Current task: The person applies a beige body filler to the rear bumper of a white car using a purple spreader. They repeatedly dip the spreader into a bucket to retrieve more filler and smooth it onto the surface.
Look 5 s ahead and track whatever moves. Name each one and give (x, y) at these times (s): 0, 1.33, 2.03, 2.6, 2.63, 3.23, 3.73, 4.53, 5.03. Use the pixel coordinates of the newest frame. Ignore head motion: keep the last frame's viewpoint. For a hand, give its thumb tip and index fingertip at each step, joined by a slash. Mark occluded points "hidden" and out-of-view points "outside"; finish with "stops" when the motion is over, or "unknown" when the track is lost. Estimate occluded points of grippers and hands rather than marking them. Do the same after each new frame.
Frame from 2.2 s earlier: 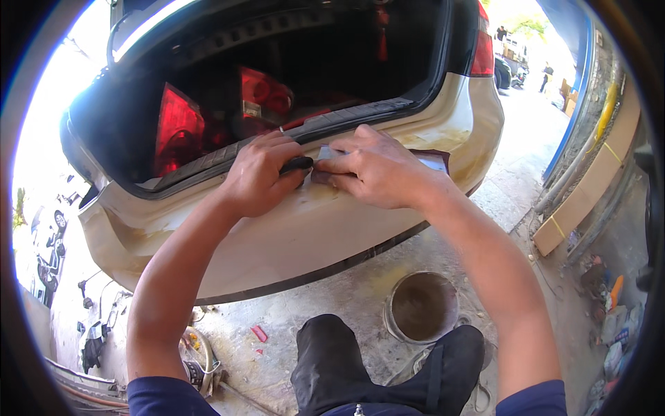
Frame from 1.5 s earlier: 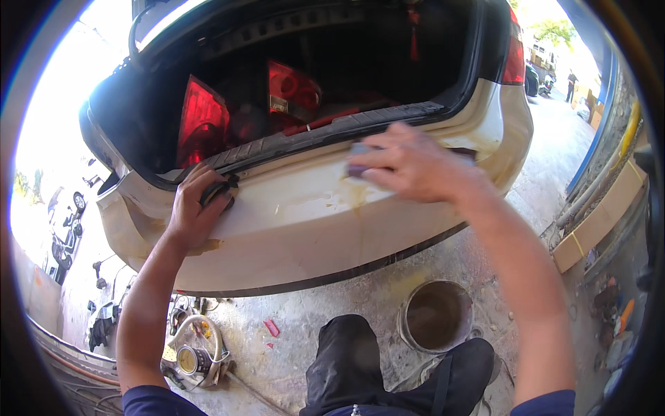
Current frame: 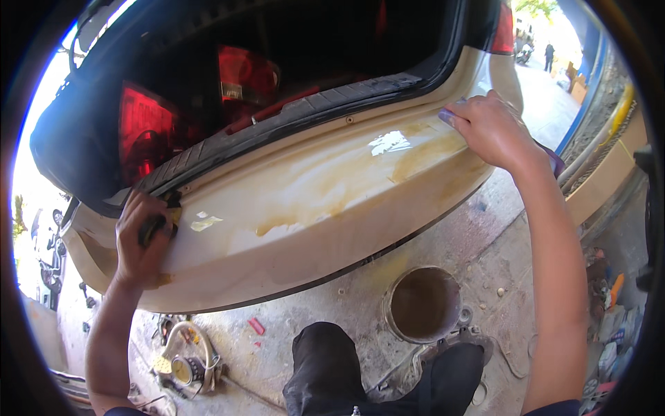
purple sanding block / spreader: (503, 139) (374, 211) (299, 268) (282, 319) (283, 316) (344, 267) (362, 254) (307, 257) (347, 241)
yellow sponge with black pad: (156, 223) (197, 254) (169, 263) (265, 177) (266, 176) (266, 163) (271, 170) (349, 182) (344, 179)
left hand: (165, 230)/(162, 218) (207, 273)/(204, 238) (178, 273)/(181, 255) (263, 190)/(273, 170) (266, 187)/(276, 167) (278, 169)/(285, 161) (279, 182)/(291, 170) (349, 193)/(357, 177) (352, 186)/(364, 173)
right hand: (452, 116)/(450, 115) (333, 189)/(341, 166) (269, 231)/(267, 206) (223, 269)/(223, 244) (230, 266)/(230, 242) (314, 229)/(326, 201) (341, 219)/(360, 188) (342, 239)/(366, 240) (376, 226)/(399, 225)

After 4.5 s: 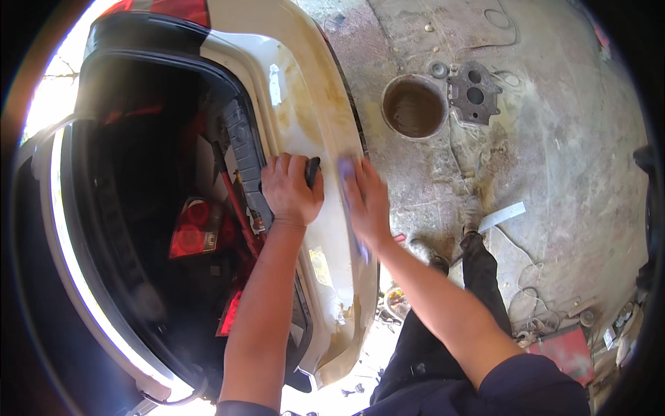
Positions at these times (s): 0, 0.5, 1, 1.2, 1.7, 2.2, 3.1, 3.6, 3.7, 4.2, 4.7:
purple sanding block / spreader: (354, 206) (349, 177) (352, 152) (371, 240) (371, 212) (369, 181) (373, 239) (367, 267) (361, 213) (381, 258) (369, 263)
yellow sponge with black pad: (310, 172) (309, 177) (307, 178) (304, 183) (305, 183) (304, 182) (303, 179) (308, 175) (317, 168) (303, 292) (301, 351)
left hand: (317, 173)/(308, 167) (314, 171)/(306, 162) (318, 171)/(305, 163) (314, 176)/(302, 169) (313, 177)/(303, 168) (310, 175)/(301, 168) (312, 173)/(301, 165) (316, 172)/(306, 163) (322, 166)/(312, 157) (311, 292)/(302, 280) (303, 350)/(292, 340)
right hand: (347, 181)/(350, 161) (342, 154)/(345, 133) (350, 127)/(351, 116) (369, 204)/(371, 191) (367, 175)/(367, 163) (365, 143)/(361, 136) (369, 208)/(370, 195) (363, 242)/(372, 220) (353, 189)/(360, 165) (349, 266)/(328, 259) (345, 273)/(321, 272)

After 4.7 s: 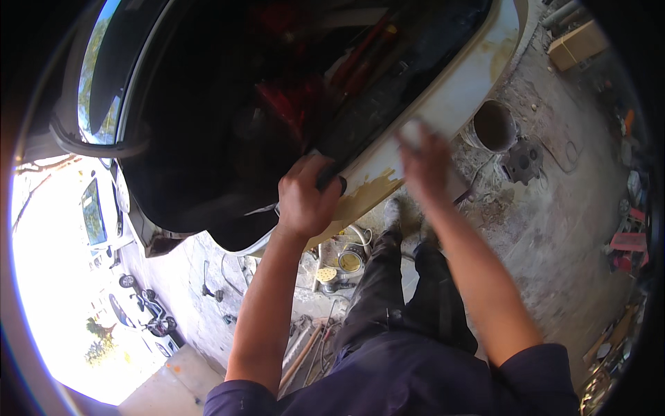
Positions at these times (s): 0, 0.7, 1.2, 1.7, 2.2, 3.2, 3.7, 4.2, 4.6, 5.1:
purple sanding block / spreader: (434, 163) (400, 196) (424, 174) (419, 172) (409, 175) (390, 182) (365, 206) (366, 208) (371, 210) (350, 236)
yellow sponge with black pad: (329, 180) (234, 206) (170, 199) (175, 183) (180, 175) (176, 179) (179, 173) (179, 171) stops
left hand: (335, 180)/(333, 162) (236, 204)/(234, 188) (179, 194)/(173, 180) (183, 185)/(172, 167) (184, 179)/(173, 161) (182, 181)/(172, 160) (183, 176)/(174, 157) (183, 176)/(174, 155) stops
right hand: (401, 156)/(390, 137) (368, 197)/(355, 181) (392, 174)/(380, 158) (388, 161)/(380, 144) (384, 162)/(377, 144) (379, 152)/(380, 135) (349, 193)/(340, 176) (352, 195)/(337, 179) (357, 200)/(347, 181) (335, 212)/(327, 195)

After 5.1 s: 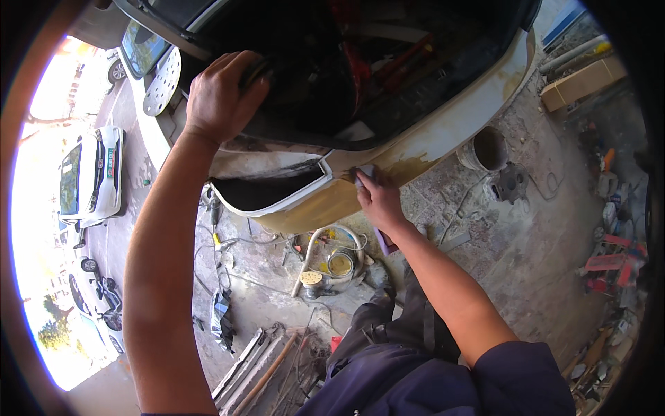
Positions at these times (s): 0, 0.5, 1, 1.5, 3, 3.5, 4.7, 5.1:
purple sanding block / spreader: (374, 212) (365, 215) (360, 212) (392, 194) (377, 207) (371, 215) (385, 194) (394, 198)
right hand: (363, 187)/(358, 169) (351, 189)/(347, 171) (349, 186)/(344, 166) (364, 187)/(360, 169) (353, 183)/(344, 170) (349, 182)/(340, 169) (370, 186)/(360, 169) (381, 187)/(371, 169)

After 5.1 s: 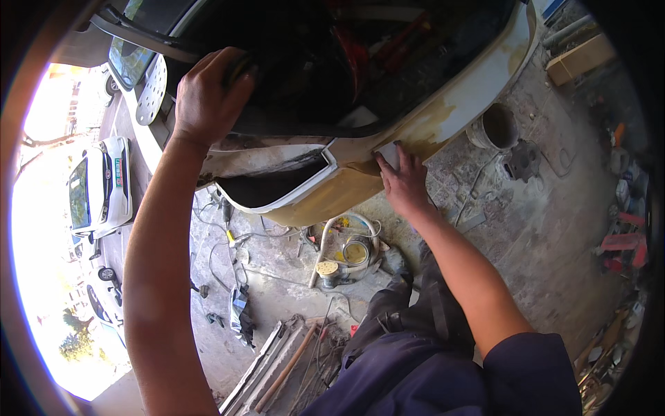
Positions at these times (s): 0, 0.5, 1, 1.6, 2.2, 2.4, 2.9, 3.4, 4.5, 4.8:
purple sanding block / spreader: (404, 183) (439, 159) (454, 149) (405, 189) (456, 144) (412, 178) (489, 194) (490, 167) (459, 172) (420, 212)
yellow sponge with black pad: (240, 69) (236, 72) (240, 69) (231, 76) (236, 73) (229, 76) (402, 117) (411, 130) (419, 126) (425, 121)
round bucket: (495, 127) (495, 127) (495, 127) (495, 127) (495, 127) (495, 127) (495, 127) (495, 127) (480, 142) (440, 175)
left hand: (247, 73)/(242, 52) (248, 74)/(242, 54) (247, 73)/(243, 53) (238, 78)/(235, 56) (240, 77)/(239, 57) (235, 77)/(233, 60) (402, 120)/(404, 108) (420, 145)/(412, 123) (427, 136)/(423, 119) (427, 130)/(433, 112)
right hand: (390, 172)/(379, 154) (419, 157)/(406, 141) (438, 138)/(432, 116) (397, 171)/(386, 155) (441, 124)/(440, 105) (395, 163)/(392, 141) (497, 167)/(501, 168) (486, 146)/(489, 141) (456, 157)/(465, 154) (415, 201)/(425, 190)

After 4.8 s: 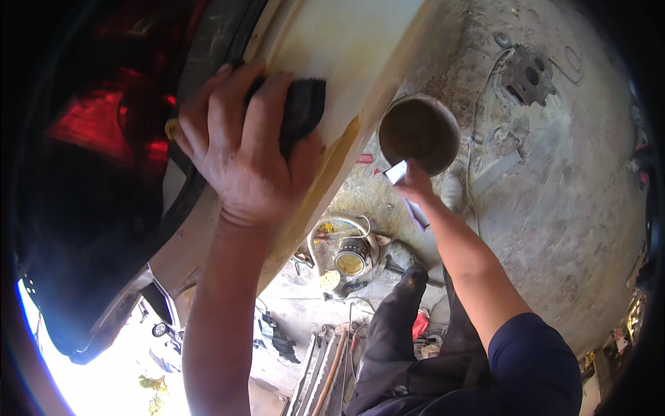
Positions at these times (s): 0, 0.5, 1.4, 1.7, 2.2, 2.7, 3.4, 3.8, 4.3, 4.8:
purple sanding block / spreader: (408, 197) (413, 221) (467, 161) (467, 152) (418, 149) (312, 171) (293, 187) (311, 188) (316, 183) (319, 214)
yellow sponge with black pad: (283, 112) (317, 112) hidden hidden (269, 253) (135, 205) (151, 200) (150, 208) stops
round bucket: (419, 136) (400, 168) stops
left hand: (302, 124)/(288, 80) (323, 131)/(314, 96) (396, 168)/(391, 160) (400, 170)/(398, 158) (284, 262)/(264, 239) (157, 222)/(113, 192) (167, 218)/(124, 188) (171, 224)/(126, 193) (168, 224)/(122, 194) (168, 225)/(119, 197)
right hand: (396, 184)/(406, 163) (409, 199)/(411, 183) (491, 126)/(460, 118) (491, 117)/(456, 99) (396, 142)/(355, 117) (269, 188)/(236, 170) (251, 199)/(226, 183) (248, 202)/(224, 183) (240, 199)/(220, 181) (234, 223)/(217, 205)

